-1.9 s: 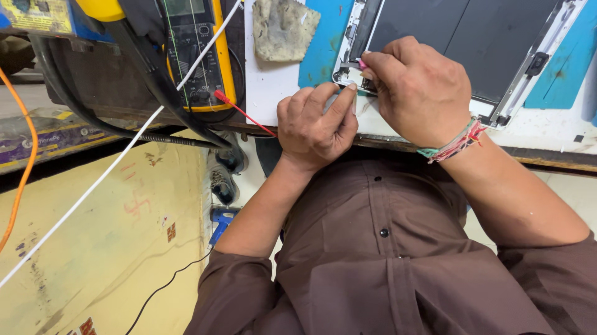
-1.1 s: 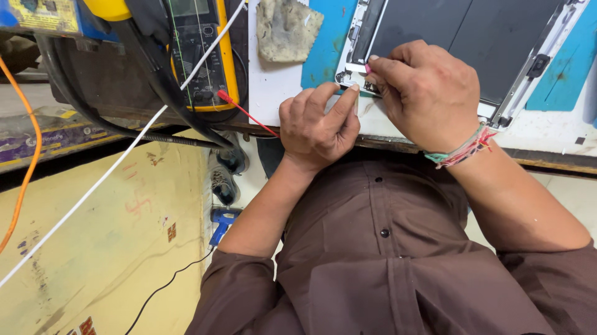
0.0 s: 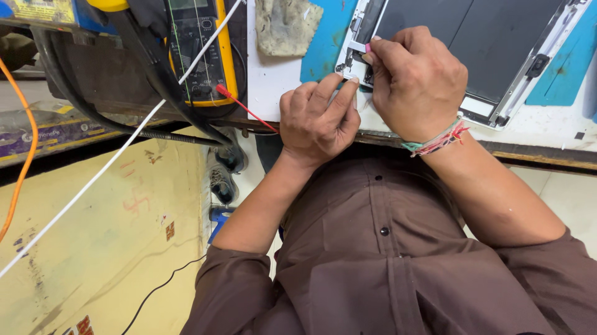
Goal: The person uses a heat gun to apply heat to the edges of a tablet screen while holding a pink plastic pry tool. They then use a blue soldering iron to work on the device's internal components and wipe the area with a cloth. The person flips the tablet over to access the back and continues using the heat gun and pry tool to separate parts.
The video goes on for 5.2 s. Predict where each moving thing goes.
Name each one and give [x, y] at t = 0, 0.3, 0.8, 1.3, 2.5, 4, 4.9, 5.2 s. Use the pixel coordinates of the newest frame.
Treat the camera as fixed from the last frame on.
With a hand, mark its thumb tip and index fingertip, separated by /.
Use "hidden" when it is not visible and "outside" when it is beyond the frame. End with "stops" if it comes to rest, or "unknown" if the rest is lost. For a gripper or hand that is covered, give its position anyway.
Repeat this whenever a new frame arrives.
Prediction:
pink-handled pry blade: [367, 47] [366, 45] [379, 38] [366, 51] [366, 56] [359, 79] hidden hidden
black adhesive strip: hidden hidden hidden [336, 54] [336, 54] [346, 85] [339, 80] [337, 76]
left hand: [351, 100]/[355, 78] [348, 101]/[352, 78] [349, 104]/[354, 82] [352, 102]/[356, 80] [352, 102]/[356, 80] [352, 104]/[356, 80] [353, 94]/[327, 65] [344, 87]/[328, 82]
right hand: [374, 55]/[375, 51] [373, 51]/[376, 47] [384, 37]/[386, 29] [373, 56]/[378, 51] [374, 58]/[378, 55] [377, 76]/[367, 75] [490, 26]/[502, 15] [418, 74]/[431, 44]

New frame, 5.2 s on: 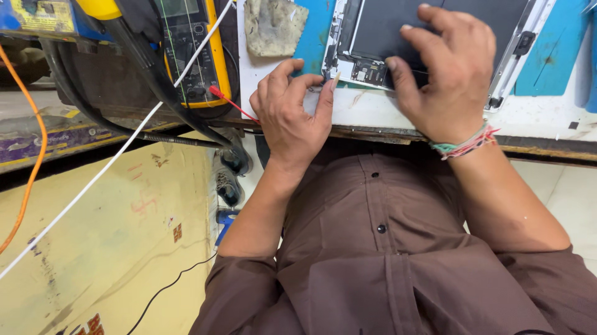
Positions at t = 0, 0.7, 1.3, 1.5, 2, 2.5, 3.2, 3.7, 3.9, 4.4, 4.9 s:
blue tool with long metal tip: [593, 74] [593, 74] [593, 74] outside [491, 136] [418, 89] [413, 91] [412, 92] [412, 92] [413, 96] [413, 118]
black adhesive strip: [326, 75] [301, 39] [277, 4] [277, 4] [277, 4] [277, 4] [277, 4] hidden hidden hidden hidden
left hand: [334, 86]/[318, 81] [277, 42]/[275, 29] [257, 29]/[254, 6] [296, 40]/[283, 28] [357, 91]/[327, 45] [352, 90]/[329, 50] [353, 91]/[328, 50] [354, 89]/[328, 50] [353, 89]/[326, 53] [356, 87]/[317, 49] [355, 91]/[327, 47]
right hand: [405, 69]/[415, 40] [389, 70]/[401, 43] [579, 53]/outside outside [470, 147]/[497, 101] [402, 104]/[424, 69] [402, 107]/[422, 76] [401, 108]/[420, 76] [401, 109]/[419, 76] [403, 112]/[418, 80] [407, 134]/[418, 103]

